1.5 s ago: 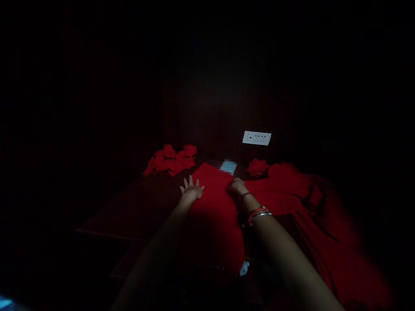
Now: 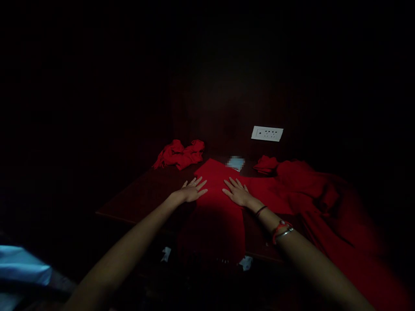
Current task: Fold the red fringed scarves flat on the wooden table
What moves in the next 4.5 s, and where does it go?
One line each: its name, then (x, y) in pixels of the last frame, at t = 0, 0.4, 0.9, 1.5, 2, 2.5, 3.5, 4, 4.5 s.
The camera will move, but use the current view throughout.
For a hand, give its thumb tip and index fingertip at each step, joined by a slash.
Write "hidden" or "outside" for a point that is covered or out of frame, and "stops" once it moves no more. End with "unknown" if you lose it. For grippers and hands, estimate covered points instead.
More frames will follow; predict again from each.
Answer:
red fringed scarf: (219, 200) (226, 204) (228, 204) stops
left hand: (208, 190)/(206, 181) (218, 190)/(217, 181) (211, 203)/(210, 196) (209, 200)/(211, 194) (208, 201)/(212, 199) (213, 210)/(218, 199) unknown

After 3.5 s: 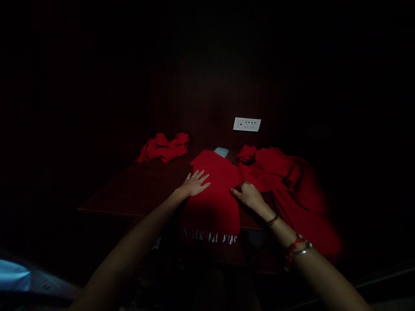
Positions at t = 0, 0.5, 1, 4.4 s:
red fringed scarf: (214, 190) (215, 192) (215, 190) (301, 169)
right hand: (233, 188)/(239, 192) (233, 186)/(233, 181) (222, 181)/(225, 174) (333, 124)/(332, 119)

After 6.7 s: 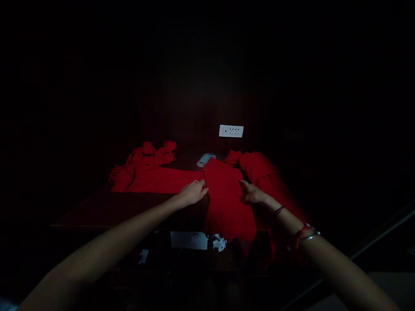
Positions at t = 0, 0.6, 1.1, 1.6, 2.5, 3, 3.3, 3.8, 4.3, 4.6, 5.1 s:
left hand: (208, 190)/(205, 189) (203, 174)/(204, 174) (206, 187)/(198, 174) (205, 172)/(204, 172) (200, 186)/(197, 177) (219, 197)/(224, 192) (209, 181)/(211, 178) (212, 178)/(210, 170) (216, 181)/(213, 174) (216, 179)/(213, 172) (240, 177)/(243, 177)
right hand: (242, 200)/(241, 180) (219, 178)/(219, 173) (218, 172)/(218, 173) (212, 175)/(213, 168) (208, 179)/(208, 177) unknown

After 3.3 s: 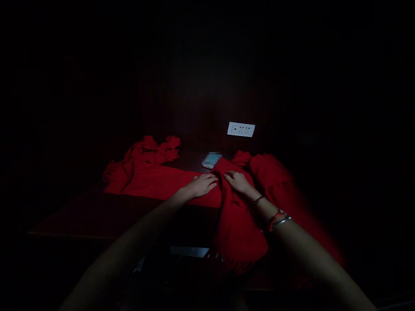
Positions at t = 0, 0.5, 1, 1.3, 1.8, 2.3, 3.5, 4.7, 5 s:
red fringed scarf: (232, 200) (228, 199) (229, 200) (230, 200) (228, 202) (227, 199) (225, 199) (226, 194) (227, 192)
left hand: (217, 186)/(219, 182) (220, 182)/(217, 173) (224, 185)/(220, 176) (224, 183)/(220, 174) (249, 181)/(252, 182) (229, 180)/(231, 171) (199, 183)/(192, 175) (216, 191)/(217, 182) (217, 194)/(217, 182)
right hand: (227, 175)/(225, 174) (242, 185)/(247, 177) (246, 183)/(253, 174) (244, 186)/(255, 173) (252, 200)/(258, 188) (239, 194)/(239, 184) unknown

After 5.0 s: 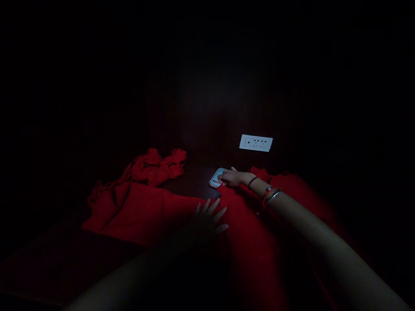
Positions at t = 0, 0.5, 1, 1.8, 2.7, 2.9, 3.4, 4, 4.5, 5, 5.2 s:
red fringed scarf: (240, 225) (238, 223) (243, 230) (236, 219) (240, 234) (238, 237) (236, 237) (242, 244) (240, 241) (237, 250) (246, 256)
left hand: (227, 227)/(227, 208) (227, 225)/(231, 212) (229, 233)/(234, 218) (214, 195)/(216, 189) (220, 210)/(216, 199) (221, 210)/(216, 195) (216, 216)/(215, 200) unknown
right hand: (225, 183)/(222, 185) (220, 183)/(215, 178) (241, 217)/(240, 202) unknown

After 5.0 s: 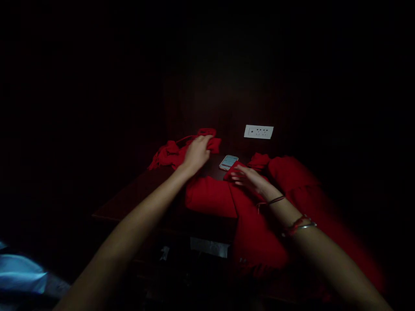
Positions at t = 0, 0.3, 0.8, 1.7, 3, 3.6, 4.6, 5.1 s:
red fringed scarf: (241, 203) (248, 209) (245, 204) (221, 198) (218, 194) (229, 195) (228, 193) (228, 191)
left hand: (209, 153)/(212, 139) (256, 189)/(251, 165) (237, 196)/(234, 184) (216, 192)/(209, 180) (203, 187)/(198, 177) (232, 203)/(233, 190) (241, 208)/(239, 196) (235, 196)/(240, 195)
right hand: (238, 167)/(231, 171) (260, 174)/(261, 174) (260, 172)/(265, 166) (227, 179)/(220, 171) (241, 182)/(241, 172) (254, 207)/(254, 197) (260, 194)/(255, 186) (253, 195)/(248, 194)

